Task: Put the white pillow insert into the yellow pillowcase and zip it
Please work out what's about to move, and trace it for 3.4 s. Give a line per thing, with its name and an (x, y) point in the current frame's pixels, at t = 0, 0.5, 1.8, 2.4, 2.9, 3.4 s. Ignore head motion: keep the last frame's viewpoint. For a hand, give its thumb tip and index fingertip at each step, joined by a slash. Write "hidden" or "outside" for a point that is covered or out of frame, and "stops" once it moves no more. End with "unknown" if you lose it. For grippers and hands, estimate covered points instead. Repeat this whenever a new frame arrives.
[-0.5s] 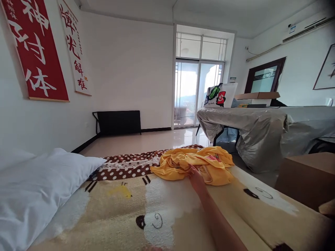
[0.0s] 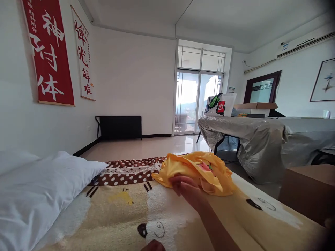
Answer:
yellow pillowcase with pink print: (191, 169) (151, 217) (160, 219) (132, 219) (133, 225) (143, 224)
right hand: (180, 186)/(169, 183) (162, 231)/(158, 228) (145, 231)/(138, 227) (158, 207)/(155, 211) (169, 192)/(169, 196) outside/(135, 248)

